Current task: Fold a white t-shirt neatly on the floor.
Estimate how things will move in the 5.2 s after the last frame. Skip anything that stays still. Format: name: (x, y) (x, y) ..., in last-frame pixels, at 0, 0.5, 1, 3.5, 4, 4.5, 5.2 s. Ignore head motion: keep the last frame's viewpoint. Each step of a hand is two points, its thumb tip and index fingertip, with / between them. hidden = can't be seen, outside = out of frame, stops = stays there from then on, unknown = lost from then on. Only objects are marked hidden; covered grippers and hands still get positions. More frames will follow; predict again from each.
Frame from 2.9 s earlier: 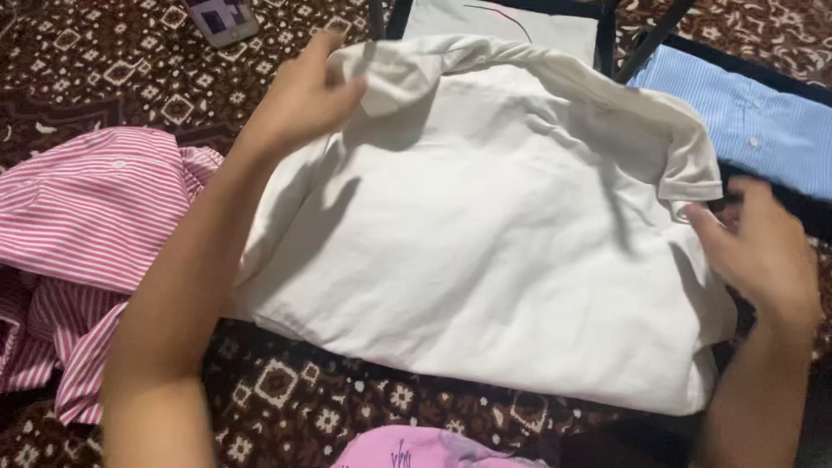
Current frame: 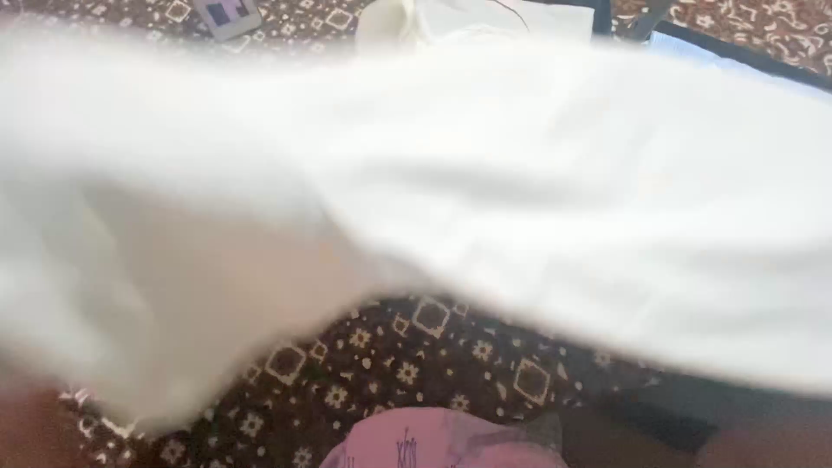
white t-shirt: (468, 182) (505, 259) (522, 200) (509, 210) (507, 211) stops
left hand: (22, 167)/(35, 121) (163, 359)/(146, 297) (212, 152)/(233, 172) (242, 179)/(230, 170) (294, 117)/(298, 108) (269, 119)/(241, 85) (239, 148)/(226, 131)

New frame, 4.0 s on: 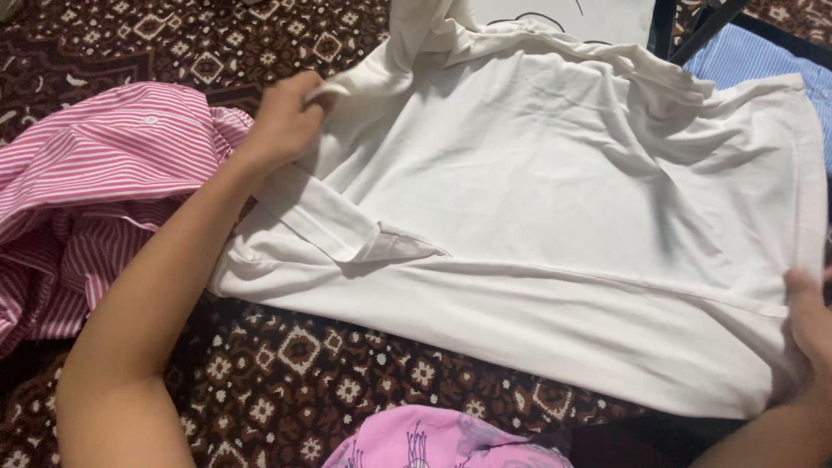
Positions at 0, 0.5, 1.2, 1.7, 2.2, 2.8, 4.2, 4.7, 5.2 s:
white t-shirt: (533, 218) (527, 218) (530, 213) (521, 215) (526, 215) (515, 204) (509, 208) (518, 223) (518, 224)
left hand: (320, 107)/(325, 97) (295, 108)/(268, 70) (265, 138)/(253, 121) (250, 129)/(224, 120) (299, 198)/(300, 143) (327, 167)/(313, 153) (220, 264)/(211, 222) (209, 323)/(214, 298) (250, 310)/(226, 282)
right hand: (790, 273)/(805, 285) (792, 295)/(802, 307) (796, 313)/(790, 333) unknown

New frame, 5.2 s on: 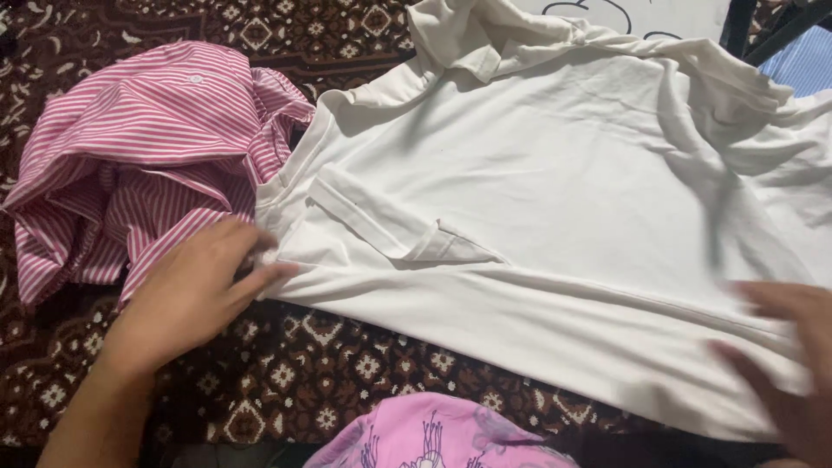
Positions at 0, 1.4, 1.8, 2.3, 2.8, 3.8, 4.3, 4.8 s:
left hand: (291, 283)/(269, 254) (331, 206)/(307, 181) (287, 280)/(270, 254) (264, 301)/(278, 267) (275, 263)/(266, 241) (468, 139)/(447, 93) (467, 126)/(458, 112) (445, 101)/(439, 85)
right hand: (714, 346)/(746, 287) (497, 204)/(510, 209) (486, 200)/(501, 164) (404, 120)/(427, 109) (441, 100)/(468, 91) (556, 233)/(573, 215) (528, 263)/(561, 199) (537, 261)/(563, 208)

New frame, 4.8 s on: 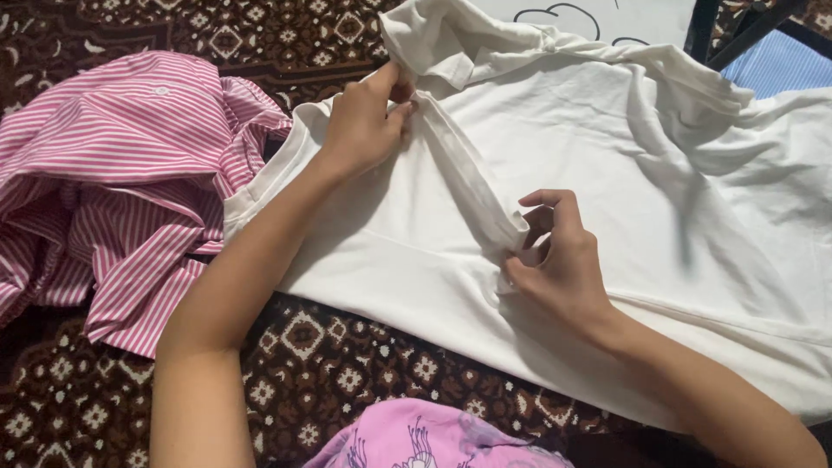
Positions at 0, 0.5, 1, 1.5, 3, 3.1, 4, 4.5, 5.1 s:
left hand: (412, 103)/(405, 86) (400, 129)/(393, 129) (364, 120)/(370, 91) (361, 159)/(353, 137) (442, 211)/(429, 134) (405, 167)/(388, 103) (313, 86)/(312, 78) (351, 166)/(341, 147) (383, 165)/(366, 161)
right hand: (508, 256)/(530, 203) (484, 286)/(469, 269) (471, 295)/(461, 277) (457, 295)/(444, 254) (458, 293)/(446, 247) (459, 294)/(443, 249) (459, 294)/(439, 251) (545, 279)/(548, 230) (696, 338)/(699, 333)

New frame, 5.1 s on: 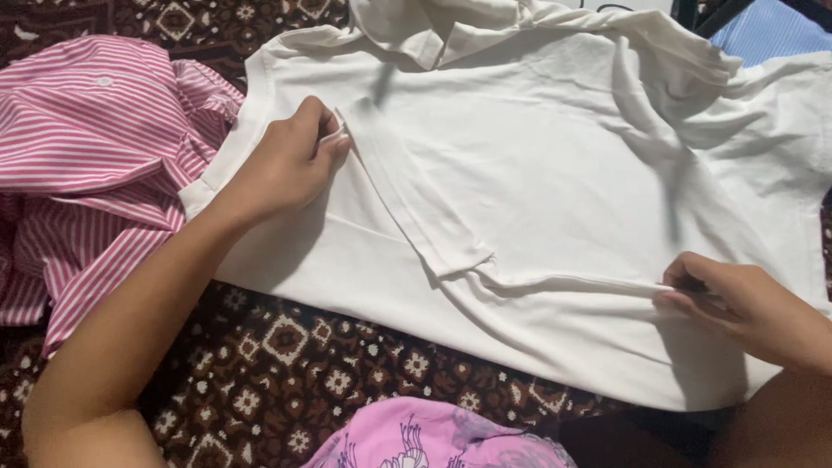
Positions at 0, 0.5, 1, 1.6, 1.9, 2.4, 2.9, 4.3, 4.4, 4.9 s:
white t-shirt: (526, 202) (528, 202) (516, 193) (516, 187) (508, 182) (515, 182) (524, 182) (520, 193) stops
left hand: (347, 141)/(329, 137) (355, 146)/(342, 129) (390, 131)/(370, 102) (390, 108)/(380, 87) (505, 227)/(508, 202) (539, 260)/(549, 247) (561, 248)/(562, 237) (543, 392)/(590, 362) stops
right hand: (661, 300)/(664, 295) (680, 314)/(685, 309) (764, 335)/(763, 314) (813, 317)/(830, 291) outside (821, 298)/outside outside outside outside outside

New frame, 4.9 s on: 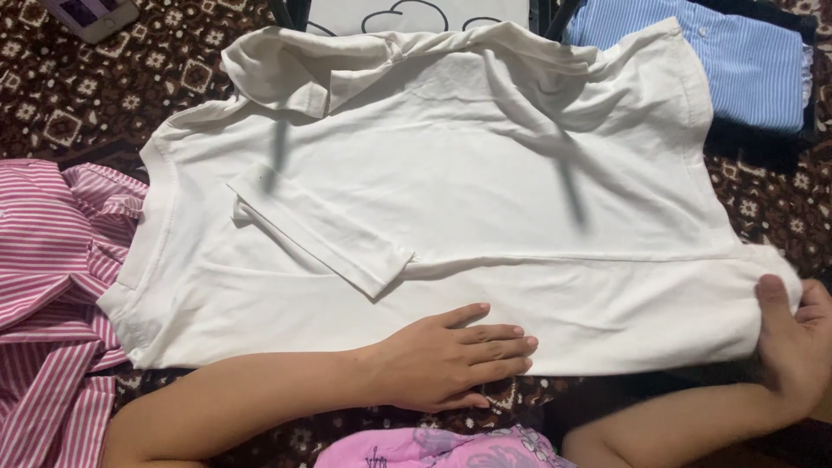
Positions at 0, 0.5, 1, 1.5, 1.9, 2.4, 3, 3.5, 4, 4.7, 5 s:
left hand: (488, 404)/(528, 360) (496, 415)/(524, 351) (490, 352)/(490, 288) (490, 350)/(507, 283) (484, 304)/(487, 274) (479, 296)/(480, 260) (498, 391)/(517, 371) (503, 429)/(515, 415) (507, 418)/(544, 361) (509, 415)/(544, 358) (511, 413)/(547, 356)
right hand: (772, 284)/(771, 296) (740, 291)/(777, 296) (493, 378)/(501, 282) (683, 263)/(703, 235) (718, 266)/(727, 270) (764, 251)/outside (753, 265)/(782, 285) (772, 260)/(803, 279) (768, 263)/(774, 278) (617, 289)/(716, 255) (550, 358)/(621, 275)

